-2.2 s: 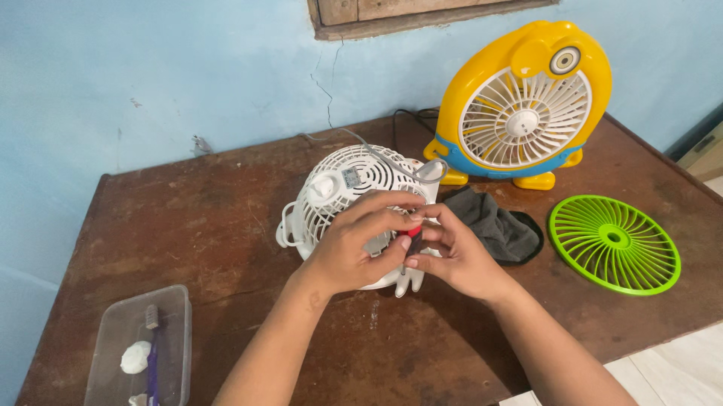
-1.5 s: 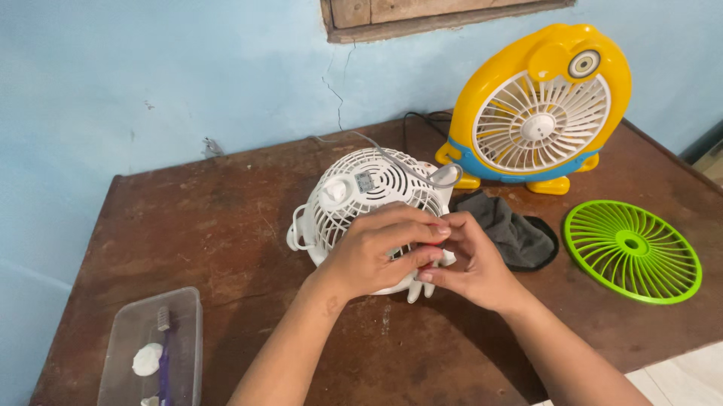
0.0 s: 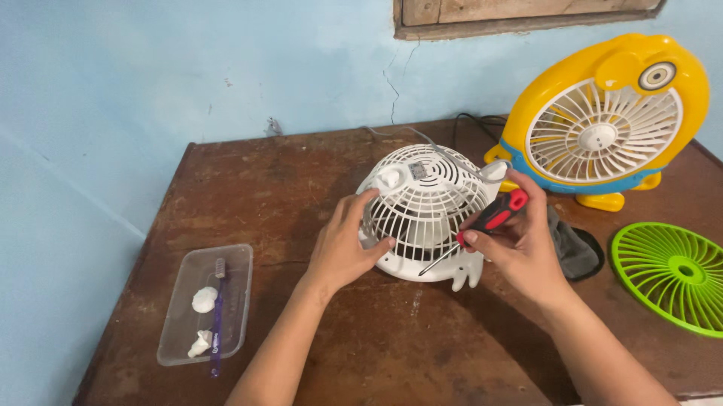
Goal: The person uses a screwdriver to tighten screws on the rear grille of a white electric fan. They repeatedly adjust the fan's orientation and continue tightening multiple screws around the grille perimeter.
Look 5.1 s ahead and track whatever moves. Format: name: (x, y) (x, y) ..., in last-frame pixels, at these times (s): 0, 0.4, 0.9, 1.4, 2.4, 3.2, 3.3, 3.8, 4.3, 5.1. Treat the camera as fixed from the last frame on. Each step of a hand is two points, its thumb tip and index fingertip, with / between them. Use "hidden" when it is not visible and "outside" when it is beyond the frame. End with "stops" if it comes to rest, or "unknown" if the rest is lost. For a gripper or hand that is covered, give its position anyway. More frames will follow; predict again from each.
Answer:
red and black screwdriver: (480, 227) (470, 211) (477, 229) (469, 236) (448, 247) (456, 241) (453, 241) (452, 240) (447, 240) (454, 240)
left hand: (391, 244)/(375, 189) (404, 261)/(380, 204) (388, 254)/(389, 229) (403, 240)/(412, 227) (434, 258)/(442, 233) (446, 267)/(447, 248) (447, 270)/(450, 246) (455, 273)/(446, 248) (457, 269)/(434, 246) (450, 268)/(444, 248)
right hand: (472, 237)/(506, 177) (471, 213)/(492, 166) (474, 238)/(491, 184) (466, 251)/(473, 200) (447, 265)/(444, 227) (449, 256)/(453, 225) (458, 254)/(455, 222) (450, 256)/(457, 218) (441, 257)/(452, 219) (462, 244)/(451, 225)

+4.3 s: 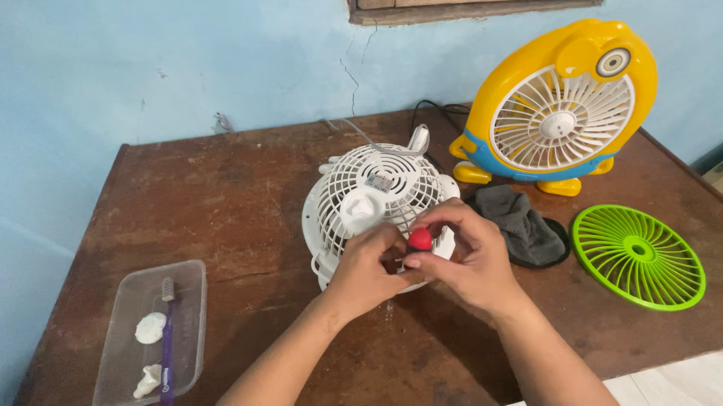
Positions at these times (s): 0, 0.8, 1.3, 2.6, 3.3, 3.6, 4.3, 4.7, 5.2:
white electric fan: (377, 213) (377, 213) (377, 213) (381, 193) (365, 202) (368, 196) (394, 193) (386, 195) (390, 187)
red and black screwdriver: (417, 245) (425, 245) (429, 245) (478, 246) (448, 230) (450, 211) (497, 218) (452, 245) (439, 252)
left hand: (428, 272)/(403, 248) (421, 272)/(414, 251) (411, 267)/(398, 244) (361, 239)/(318, 177) (351, 230)/(301, 193) (353, 251)/(308, 197) (401, 303)/(413, 252) (387, 267)/(388, 252) (389, 270)/(393, 252)
right hand: (412, 263)/(421, 223) (433, 248)/(421, 230) (427, 260)/(418, 224) (461, 217)/(449, 189) (446, 204)/(440, 175) (459, 178)/(453, 158) (523, 195)/(522, 175) (467, 241)/(466, 212) (443, 254)/(437, 228)

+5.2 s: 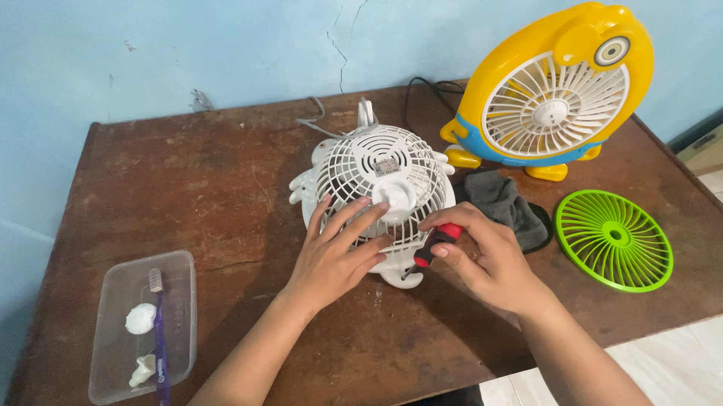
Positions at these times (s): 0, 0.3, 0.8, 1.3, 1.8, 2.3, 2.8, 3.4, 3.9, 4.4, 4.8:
red and black screwdriver: (432, 248) (416, 252) (421, 230) (422, 223) (420, 228) (424, 226) (416, 229) (418, 231) (415, 228) (409, 226) (416, 227)
left hand: (383, 261)/(387, 245) (383, 248)/(390, 229) (400, 233)/(407, 198) (441, 237)/(437, 207) (435, 244)/(424, 215) (434, 243)/(436, 213) (431, 235)/(432, 210) (429, 241)/(435, 209) (430, 234)/(432, 210) (425, 230)/(430, 204) (410, 227)/(442, 199)
right hand: (436, 250)/(430, 225) (414, 268)/(406, 231) (434, 234)/(417, 212) (416, 251)/(419, 209) (407, 256)/(422, 205) (407, 255)/(422, 209) (411, 256)/(420, 211) (413, 264)/(424, 216) (411, 258)/(429, 208) (408, 250)/(426, 203) (414, 244)/(421, 204)

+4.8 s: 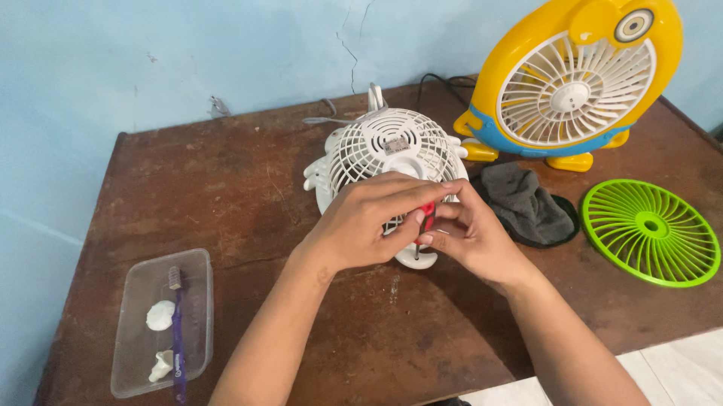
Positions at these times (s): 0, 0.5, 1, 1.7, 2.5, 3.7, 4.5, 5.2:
left hand: (417, 219)/(449, 188) (429, 225)/(448, 202) (423, 233)/(435, 213) (440, 225)/(452, 201) (448, 234)/(452, 209) (427, 223)/(449, 194) (435, 222)/(458, 195) (450, 229)/(464, 200)
right hand: (424, 239)/(430, 198) (424, 248)/(422, 201) (424, 252)/(417, 195) (422, 247)/(421, 204) (429, 251)/(431, 200) (426, 246)/(417, 231) (418, 250)/(409, 235) (425, 247)/(418, 216)

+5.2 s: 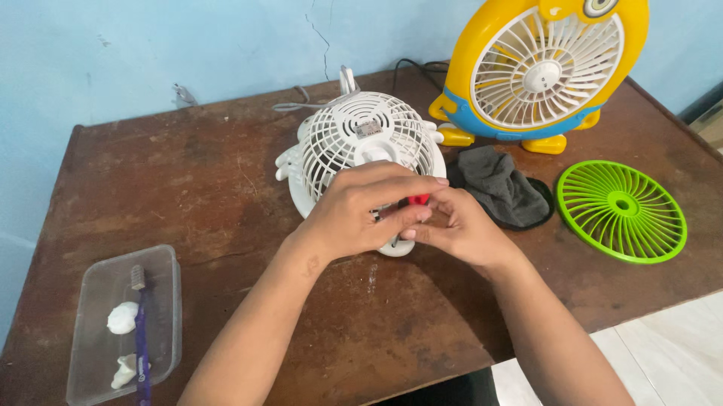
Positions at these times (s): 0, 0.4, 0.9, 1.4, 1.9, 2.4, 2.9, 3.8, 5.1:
left hand: (429, 213)/(442, 182) (420, 204)/(439, 177) (422, 204)/(437, 179) (419, 206)/(433, 191) (410, 204)/(433, 183) (429, 217)/(433, 183) (433, 217)/(419, 183) (425, 213)/(417, 187) (408, 199)/(423, 179)
right hand: (405, 234)/(398, 203) (407, 232)/(401, 190) (410, 235)/(401, 214) (406, 232)/(399, 213) (406, 226)/(404, 208) (401, 230)/(400, 207) (402, 236)/(402, 195) (395, 242)/(406, 193) (411, 227)/(416, 183)

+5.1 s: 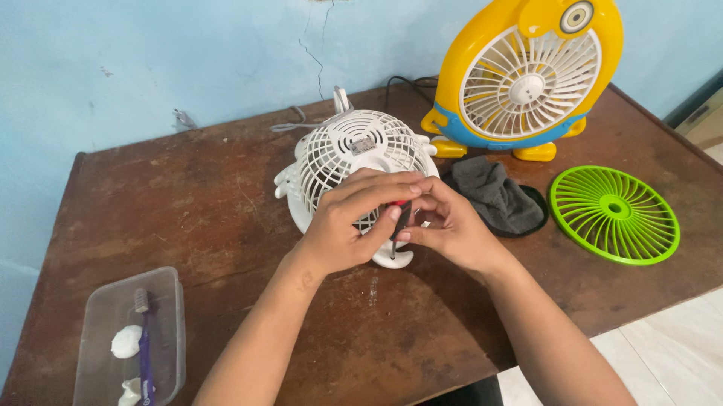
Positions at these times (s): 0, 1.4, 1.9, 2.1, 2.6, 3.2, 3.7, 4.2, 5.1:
left hand: (397, 212)/(409, 192) (415, 225)/(418, 196) (417, 229)/(427, 203) (392, 217)/(421, 187) (406, 217)/(420, 192) (400, 217)/(413, 187) (394, 215)/(405, 193) (406, 221)/(412, 183) (415, 216)/(409, 193)
right hand: (403, 238)/(405, 195) (398, 240)/(401, 192) (389, 245)/(401, 190) (398, 243)/(400, 180) (401, 236)/(403, 188) (400, 242)/(392, 189) (397, 251)/(390, 186) (396, 240)/(399, 187) (395, 242)/(400, 200)

